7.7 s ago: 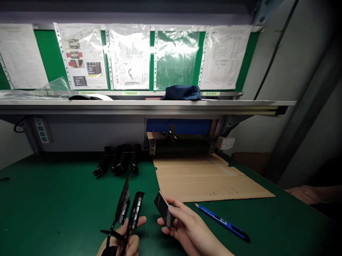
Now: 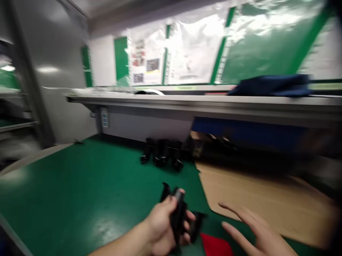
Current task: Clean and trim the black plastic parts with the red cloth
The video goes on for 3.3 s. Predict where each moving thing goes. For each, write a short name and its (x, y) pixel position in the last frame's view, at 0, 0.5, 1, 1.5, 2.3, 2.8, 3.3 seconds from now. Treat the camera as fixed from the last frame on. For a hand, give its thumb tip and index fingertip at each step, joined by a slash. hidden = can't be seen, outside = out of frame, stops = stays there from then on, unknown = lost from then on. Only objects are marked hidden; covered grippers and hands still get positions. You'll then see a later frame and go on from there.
blue craft knife: hidden (283, 239) (232, 243) outside outside (264, 252) outside
bunch of black plastic parts: (178, 213) (196, 237) (204, 254) outside outside (203, 254) outside
left hand: (174, 195)/(184, 197) (201, 218)/(209, 245) (210, 241)/outside outside (209, 238)/(215, 247) (203, 234)/(204, 237) (212, 240)/(215, 243)
right hand: (225, 223)/(222, 207) (288, 243)/(282, 247) (234, 244)/(225, 247) outside (242, 247)/outside (227, 254)/outside outside

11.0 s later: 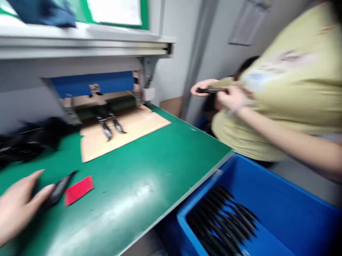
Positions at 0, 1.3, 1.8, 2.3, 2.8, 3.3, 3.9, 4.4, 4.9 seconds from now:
blue craft knife: hidden (85, 166) (83, 170) (61, 188) (53, 182) (28, 177) (67, 163) (64, 164) (62, 165)
curved black plastic shell: hidden hidden hidden (26, 183) outside outside outside outside outside
curved black plastic shell: (59, 191) (59, 191) (52, 186) (43, 179) (24, 179) outside outside outside outside

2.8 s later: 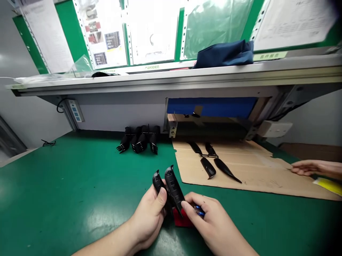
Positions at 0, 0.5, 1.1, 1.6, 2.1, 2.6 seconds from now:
blue craft knife: (199, 211) (193, 199) (229, 207) (227, 208) (226, 208) (224, 208)
curved black plastic shell: (159, 186) (171, 209) (176, 219) (177, 218) (179, 221) (173, 208)
curved black plastic shell: (174, 189) (166, 190) (171, 199) (172, 199) (173, 201) (163, 188)
left hand: (165, 186)/(173, 185) (168, 200)/(166, 180) (171, 208)/(169, 187) (172, 208)/(169, 187) (172, 208)/(168, 186) (165, 192)/(160, 176)
right hand: (183, 199)/(188, 215) (192, 214)/(183, 192) (193, 213)/(195, 215) (199, 215)/(200, 220) (206, 219)/(202, 229) (188, 213)/(185, 211)

